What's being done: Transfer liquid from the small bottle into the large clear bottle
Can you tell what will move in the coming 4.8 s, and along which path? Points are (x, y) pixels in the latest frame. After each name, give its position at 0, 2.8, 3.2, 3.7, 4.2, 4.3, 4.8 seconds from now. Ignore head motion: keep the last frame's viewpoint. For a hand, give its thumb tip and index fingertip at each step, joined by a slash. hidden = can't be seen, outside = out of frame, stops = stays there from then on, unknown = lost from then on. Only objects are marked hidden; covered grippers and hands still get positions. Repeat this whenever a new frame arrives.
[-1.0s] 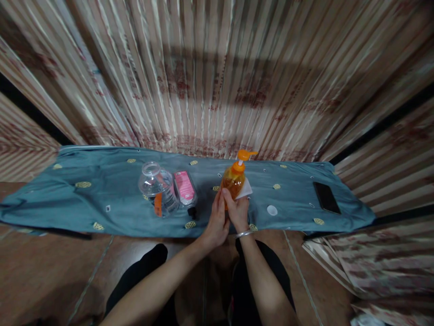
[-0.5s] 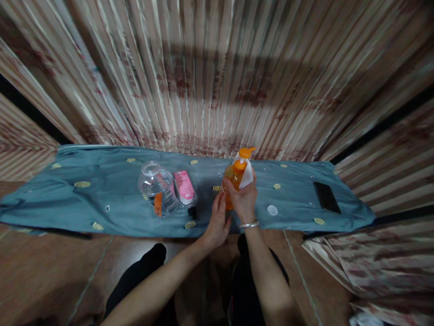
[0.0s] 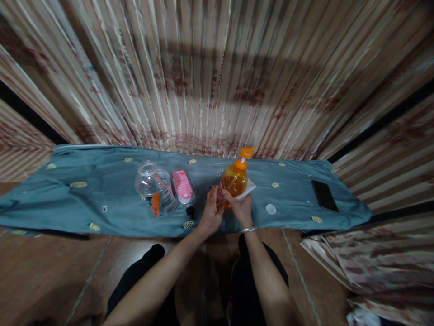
orange pump bottle: (235, 179) (228, 175) (237, 168) (259, 160) (262, 157) (260, 158) (258, 161)
white tissue: (248, 188) (242, 209) stops
left hand: (222, 207)/(220, 186) (234, 190)/(221, 176) (242, 183)/(227, 169) (255, 175)/(248, 158) (255, 175)/(252, 159) (253, 178)/(249, 163) (225, 191)/(219, 175)
right hand: (224, 190)/(231, 183) (232, 198)/(243, 183) (230, 189)/(242, 174) (251, 175)/(258, 171) (250, 174)/(261, 166) (247, 174)/(263, 164) (238, 187)/(246, 175)

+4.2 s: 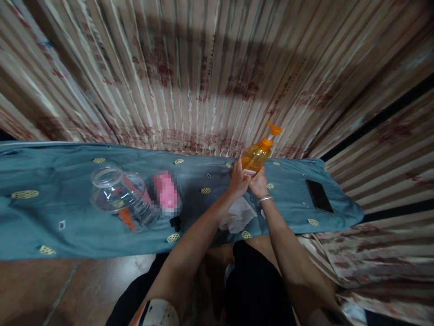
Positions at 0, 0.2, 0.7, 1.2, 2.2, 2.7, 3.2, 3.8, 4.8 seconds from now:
small clear bottle with pink label: (166, 193) (166, 193) (166, 193) (167, 193) (181, 193) (190, 200) (194, 226) (199, 239) (195, 224)
black bottle cap: (175, 223) (175, 223) (175, 223) (182, 215) (199, 197) (213, 191) (216, 199) (230, 216) (221, 214)
left hand: (248, 177)/(245, 158) (247, 180)/(242, 163) (216, 197)/(209, 178) (181, 215)/(175, 197) (187, 201)/(181, 183) (201, 208)/(191, 191) (205, 227)/(197, 207) (214, 245)/(204, 222) (204, 239)/(197, 217)
right hand: (243, 174)/(254, 166) (240, 175)/(257, 164) (230, 191)/(239, 176) (175, 223)/(173, 211) (194, 200)/(198, 191) (205, 193)/(207, 188) (203, 205)/(209, 191) (215, 218)/(219, 214) (210, 217)/(210, 214)

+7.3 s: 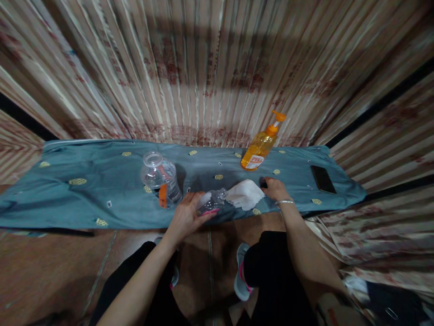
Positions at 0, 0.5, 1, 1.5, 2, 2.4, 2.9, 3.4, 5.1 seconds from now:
white tissue: (245, 195) (245, 195) (238, 197) (226, 192) (223, 197) (223, 201) (222, 200) (223, 204) (223, 204)
small clear bottle with pink label: (209, 202) (207, 207) (199, 206) (194, 208) (194, 209) (198, 207) (197, 207) (196, 209) (229, 173)
large clear bottle with orange label: (160, 179) (160, 179) (160, 179) (160, 179) (160, 179) (160, 179) (160, 179) (160, 179) (169, 173)
left hand: (214, 212)/(207, 196) (215, 208)/(207, 192) (205, 207)/(197, 193) (201, 208)/(193, 195) (202, 210)/(194, 196) (205, 208)/(196, 194) (206, 207)/(197, 194) (200, 205)/(194, 194) (182, 200)/(166, 189)
right hand: (263, 188)/(260, 183) (218, 200)/(211, 188) (245, 191)/(239, 185) (233, 184)/(231, 172) (221, 208)/(218, 201) (224, 194)/(220, 185) (221, 186)/(216, 177) (205, 208)/(198, 202) (222, 189)/(227, 182)

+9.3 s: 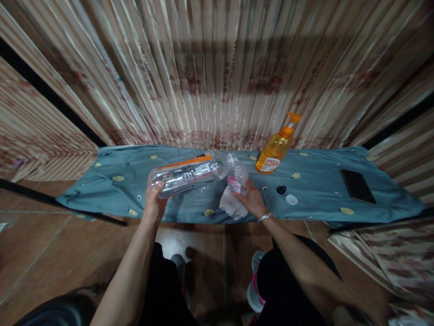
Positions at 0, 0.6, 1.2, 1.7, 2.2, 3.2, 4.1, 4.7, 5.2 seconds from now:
left hand: (165, 181)/(163, 168) (164, 180)/(162, 168) (163, 179)/(161, 167) (162, 180)/(159, 166) (161, 180)/(158, 168) (160, 180)/(154, 164) stops

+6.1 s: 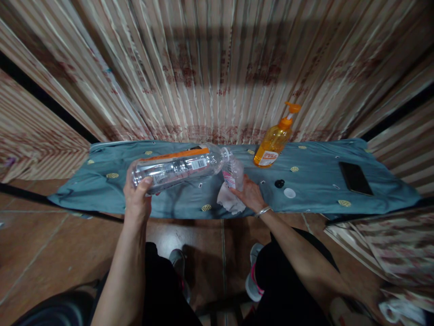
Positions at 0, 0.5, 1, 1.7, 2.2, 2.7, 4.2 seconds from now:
large clear bottle with orange label: (175, 169) (179, 168) (181, 168) (185, 168) stops

